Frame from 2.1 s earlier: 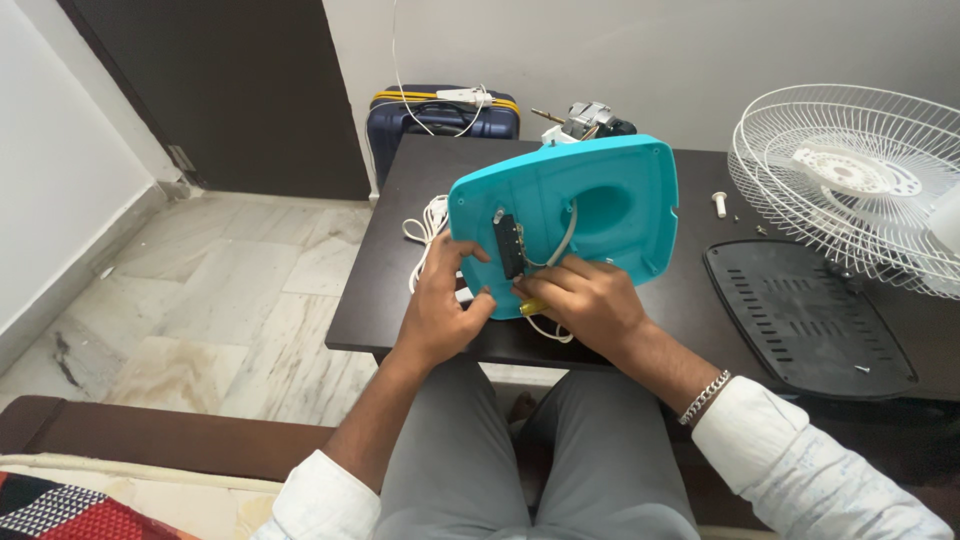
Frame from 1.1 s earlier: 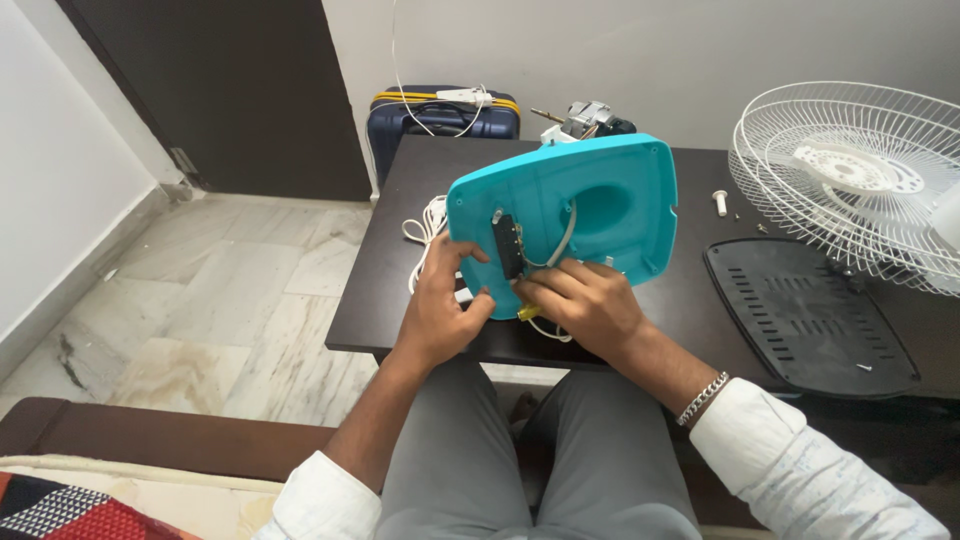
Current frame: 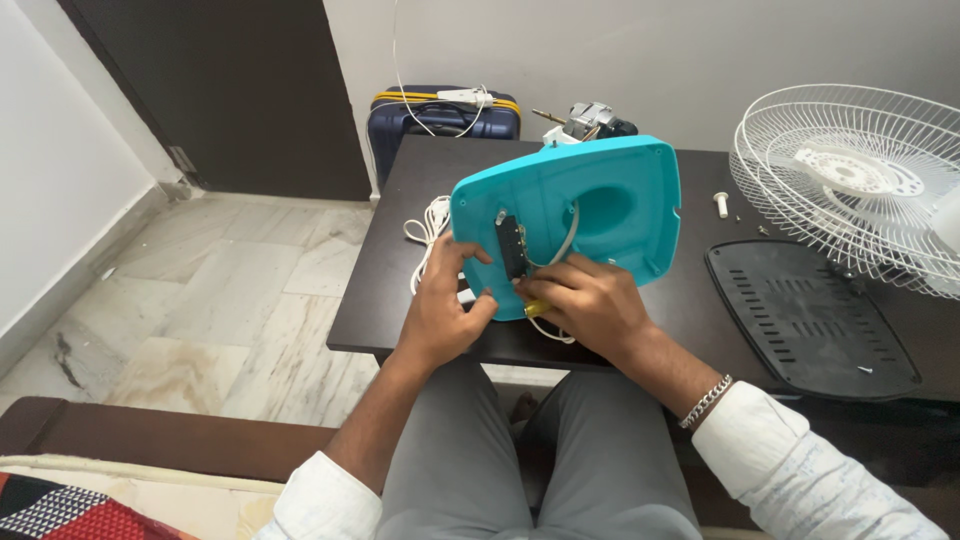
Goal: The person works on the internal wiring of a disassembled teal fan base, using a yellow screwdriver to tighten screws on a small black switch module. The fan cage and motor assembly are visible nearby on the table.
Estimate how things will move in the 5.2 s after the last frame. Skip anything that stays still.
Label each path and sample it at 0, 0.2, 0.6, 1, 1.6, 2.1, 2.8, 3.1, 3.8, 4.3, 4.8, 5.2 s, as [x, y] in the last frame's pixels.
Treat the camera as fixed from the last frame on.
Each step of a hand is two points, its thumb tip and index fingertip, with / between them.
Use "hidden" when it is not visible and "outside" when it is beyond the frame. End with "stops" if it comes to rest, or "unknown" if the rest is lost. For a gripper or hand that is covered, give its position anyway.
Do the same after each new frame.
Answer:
yellow screwdriver: [535, 307] [536, 311] [536, 307] [537, 306] [538, 310] [535, 310] [536, 307] [595, 326] [553, 342] [546, 341] [533, 325] [535, 332]
left hand: [488, 294]/[485, 255] [489, 296]/[484, 255] [488, 296]/[485, 252] [488, 294]/[485, 253] [488, 294]/[485, 256] [487, 293]/[484, 253] [490, 295]/[486, 252] [505, 294]/[494, 247] [513, 295]/[490, 261] [514, 295]/[491, 263] [510, 298]/[511, 284] [506, 294]/[509, 279]
right hand: [526, 305]/[524, 286] [527, 307]/[528, 285] [524, 303]/[533, 285] [527, 307]/[528, 287] [528, 303]/[527, 287] [527, 306]/[528, 286] [524, 301]/[527, 284] [579, 294]/[578, 285] [537, 329]/[555, 333] [536, 334]/[535, 326] [529, 346]/[517, 337] [534, 357]/[521, 367]

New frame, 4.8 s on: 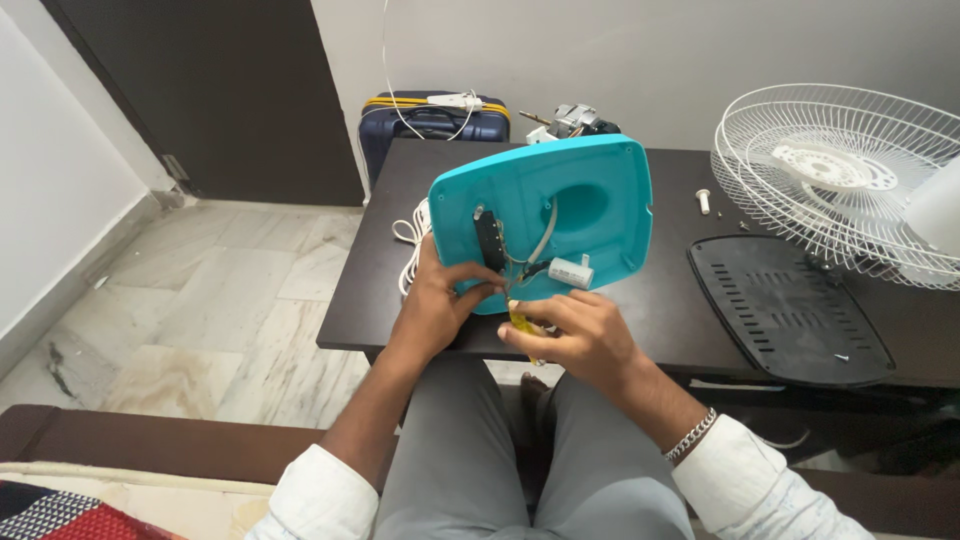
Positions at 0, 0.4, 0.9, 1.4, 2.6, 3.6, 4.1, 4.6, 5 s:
left hand: [497, 293]/[497, 279] [493, 290]/[496, 275] [498, 292]/[498, 276] [503, 292]/[496, 274] [498, 294]/[473, 265] stops
right hand: [515, 338]/[503, 330] [520, 349]/[507, 358] [528, 344]/[525, 338] [535, 345]/[516, 347] [520, 358]/[491, 363] [502, 356]/[477, 369] [508, 358]/[481, 369] [518, 338]/[492, 344] [519, 356]/[492, 356]

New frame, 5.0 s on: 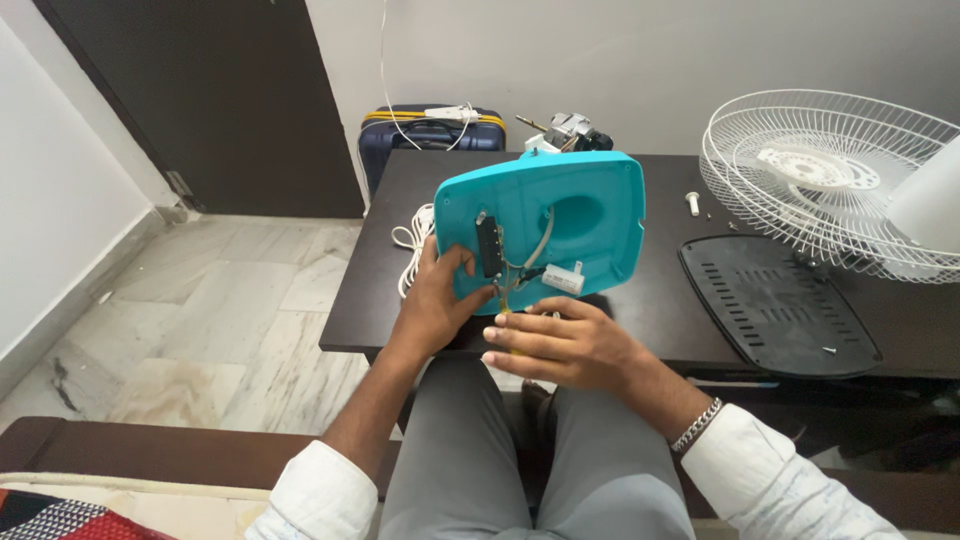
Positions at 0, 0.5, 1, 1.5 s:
right hand: [514, 355]/[488, 355] [494, 370]/[475, 378] [518, 348]/[499, 340] [505, 349]/[481, 364]

